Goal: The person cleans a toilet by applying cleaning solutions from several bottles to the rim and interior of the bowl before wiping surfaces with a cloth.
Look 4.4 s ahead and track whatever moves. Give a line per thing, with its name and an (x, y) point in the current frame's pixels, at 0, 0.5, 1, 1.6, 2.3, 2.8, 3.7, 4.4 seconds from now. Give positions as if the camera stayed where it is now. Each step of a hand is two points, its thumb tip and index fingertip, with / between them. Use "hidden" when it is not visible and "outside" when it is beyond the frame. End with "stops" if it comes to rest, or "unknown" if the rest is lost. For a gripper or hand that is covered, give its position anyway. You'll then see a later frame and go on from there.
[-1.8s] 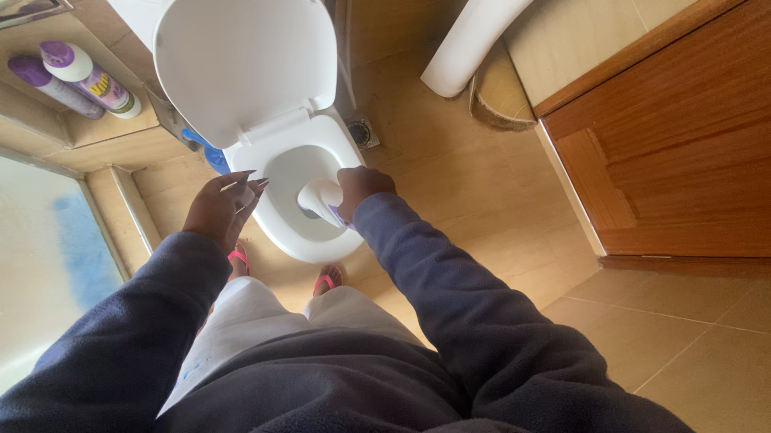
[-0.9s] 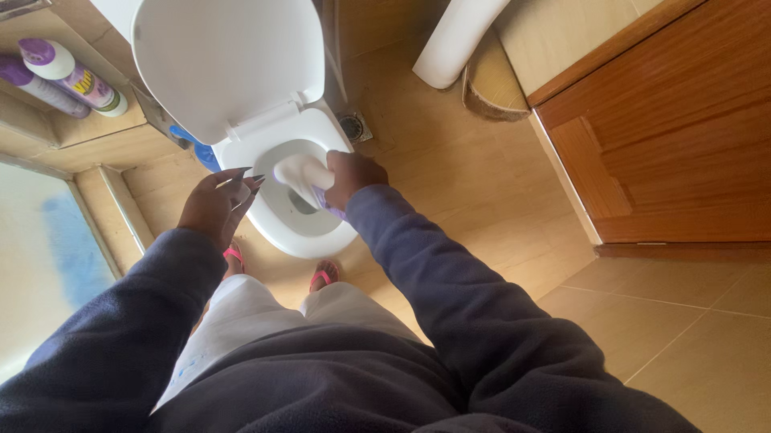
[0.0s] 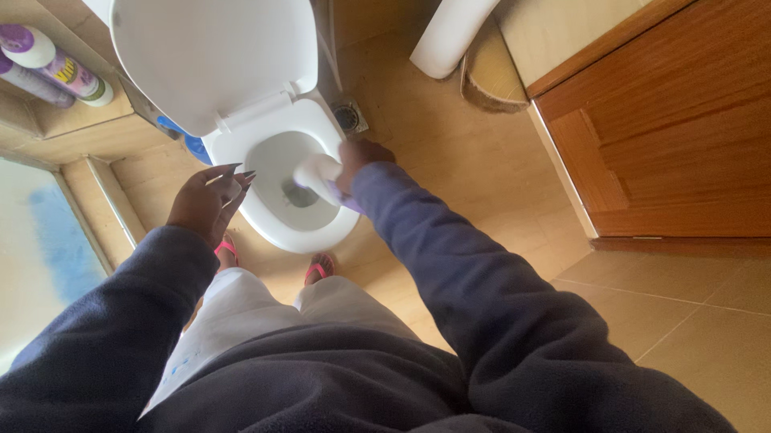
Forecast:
white toilet cleaner bottle with purple label: (328, 179) (296, 160) (319, 181) (331, 194) (335, 153) (299, 128) (325, 183) (330, 190)
small translucent bottle cap: (229, 188) (229, 190) (230, 189) (236, 187) (235, 187) (227, 183) (223, 181) (219, 160)
left hand: (231, 184)/(235, 170) (231, 184)/(234, 170) (234, 185)/(236, 170) (240, 183)/(243, 168) (238, 182)/(244, 167) (227, 178)/(232, 165) (225, 170)/(229, 161) (216, 160)/(222, 157)
right hand: (346, 179)/(349, 161) (315, 157)/(314, 137) (339, 174)/(338, 161) (349, 190)/(350, 176) (348, 153)/(352, 136) (316, 133)/(317, 111) (339, 174)/(340, 161) (338, 200)/(348, 175)

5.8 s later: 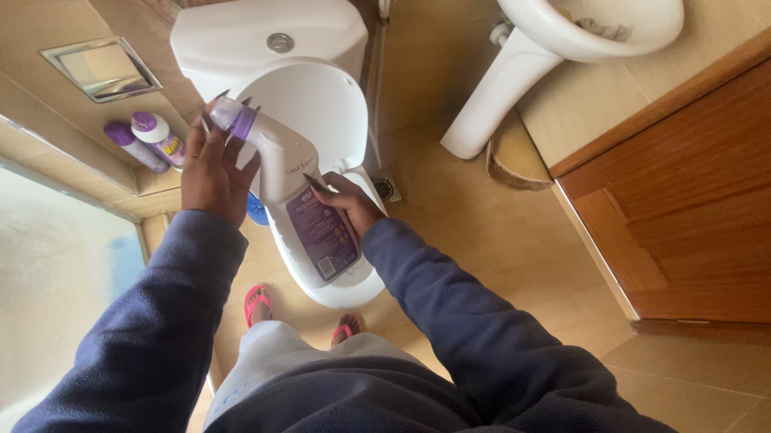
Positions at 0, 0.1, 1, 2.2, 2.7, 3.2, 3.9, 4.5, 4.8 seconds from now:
white toilet cleaner bottle with purple label: (305, 204) (303, 209) (276, 238) (267, 252) (276, 253) stops
small translucent bottle cap: (224, 112) (222, 116) (285, 147) (293, 149) (305, 156) (315, 167) (313, 163) (303, 162) (304, 162)
left hand: (223, 134)/(213, 105) (203, 122)/(222, 106) (310, 226)/(288, 195) (256, 209)/(276, 198) (287, 225)/(304, 214) (294, 232)/(299, 208) (296, 228)/(292, 207) (288, 228)/(297, 209) (290, 232)/(297, 207)
right hand: (318, 189)/(309, 190) (316, 196)/(307, 196) (257, 157)/(250, 147) (298, 135)/(276, 128) (304, 140)/(291, 159) (304, 141)/(319, 163) (308, 155)/(300, 156) (308, 164)/(293, 153) (310, 147)/(303, 156)

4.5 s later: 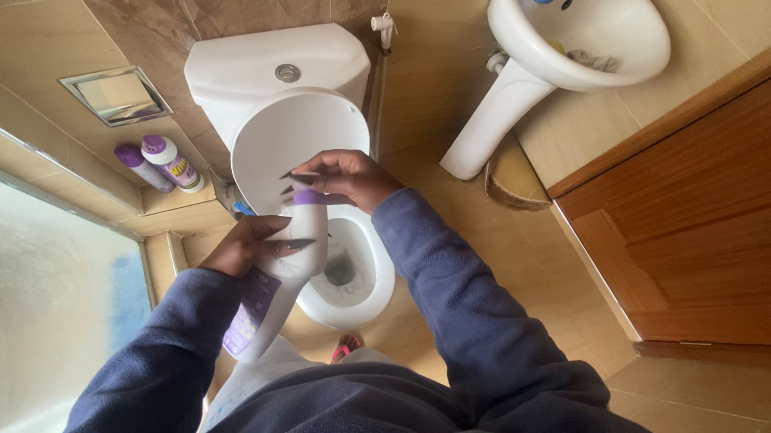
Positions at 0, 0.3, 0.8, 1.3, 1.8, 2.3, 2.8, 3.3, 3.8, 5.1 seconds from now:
white toilet cleaner bottle with purple label: (279, 273) (280, 272) (281, 273) (281, 275) (288, 278) (298, 278) (307, 283) (293, 272) (185, 243) (152, 212)
small translucent bottle cap: (307, 182) (308, 181) (307, 185) (309, 185) (318, 185) (322, 192) (324, 207) (300, 210) (102, 230) (122, 207)
left hand: (291, 245)/(300, 226) (292, 249)/(299, 224) (292, 249)/(305, 228) (290, 248)/(306, 229) (295, 249)/(315, 238) (311, 254)/(317, 237) (329, 266)/(330, 250) (326, 260)/(310, 237) (182, 228)/(162, 226) (154, 205)/(145, 203)
right hand: (312, 184)/(297, 172) (314, 168)/(307, 176) (308, 182)/(298, 164) (310, 169)/(296, 152) (291, 181)/(265, 148) (286, 180)/(269, 156) (290, 197)/(277, 165) (277, 176)/(292, 161) (210, 227)/(218, 211) (166, 235)/(173, 228)

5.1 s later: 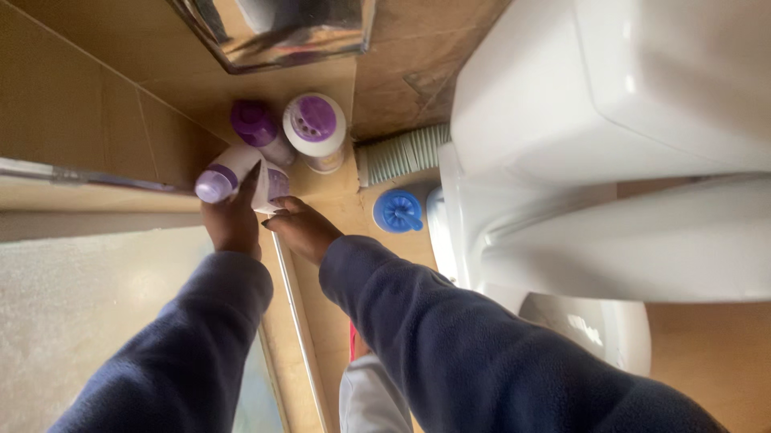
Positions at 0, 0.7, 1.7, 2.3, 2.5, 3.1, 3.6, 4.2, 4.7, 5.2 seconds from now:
small translucent bottle cap: (211, 188) (216, 196) (229, 184) stops
white toilet lid: (638, 247) (638, 247) (638, 247) (638, 247) (638, 247) (672, 150) (682, 253) (604, 323) (589, 308) (587, 276)
left hand: (256, 171)/(237, 160) (265, 181)/(222, 172) (267, 202)/(219, 173) (318, 239)/(276, 228) (418, 274)/(396, 220) outside outside outside outside/(694, 408) outside/(687, 384)
right hand: (269, 223)/(274, 204) (268, 220)/(264, 202) (279, 217)/(279, 192) (329, 222)/(322, 188) (431, 308)/(416, 232) outside outside outside outside outside/(701, 404)

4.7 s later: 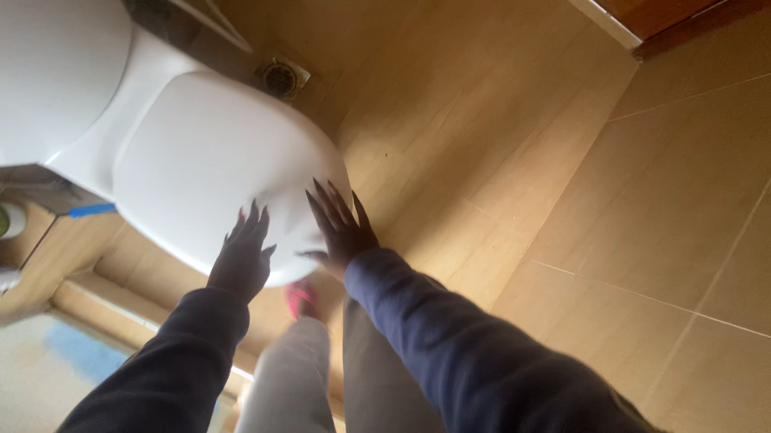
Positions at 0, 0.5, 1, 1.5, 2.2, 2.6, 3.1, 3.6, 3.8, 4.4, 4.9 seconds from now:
white toilet lid: (231, 174) (239, 143) (225, 148) outside stops
left hand: (274, 246)/(270, 202) (307, 232)/(286, 181) (300, 234)/(274, 184) (169, 276)/(82, 244) outside outside outside outside outside outside outside
right hand: (302, 256)/(311, 192) (329, 233)/(344, 175) (335, 242)/(348, 187) (220, 219)/(233, 185) outside outside outside outside outside outside outside

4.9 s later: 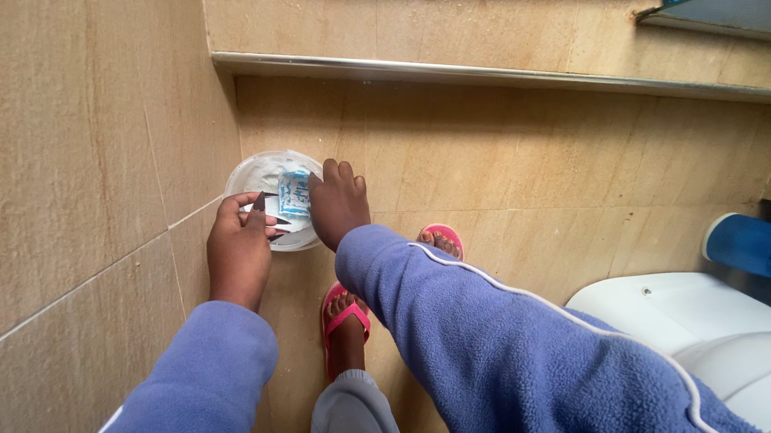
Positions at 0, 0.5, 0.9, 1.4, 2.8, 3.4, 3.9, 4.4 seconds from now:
blue and white plastic packet: (295, 194) (296, 205) (282, 203) (290, 203) (301, 213) (346, 241) outside outside
left hand: (258, 211)/(261, 197) (264, 213)/(264, 201) (258, 218)/(259, 206) (273, 228)/(271, 229) (256, 219)/(267, 230) (250, 238)/(269, 252) outside outside
right hand: (320, 198)/(316, 188) (325, 197)/(321, 191) (302, 207)/(300, 202) (308, 204)/(305, 186) (325, 208)/(326, 202) (393, 256)/(391, 261) outside unknown

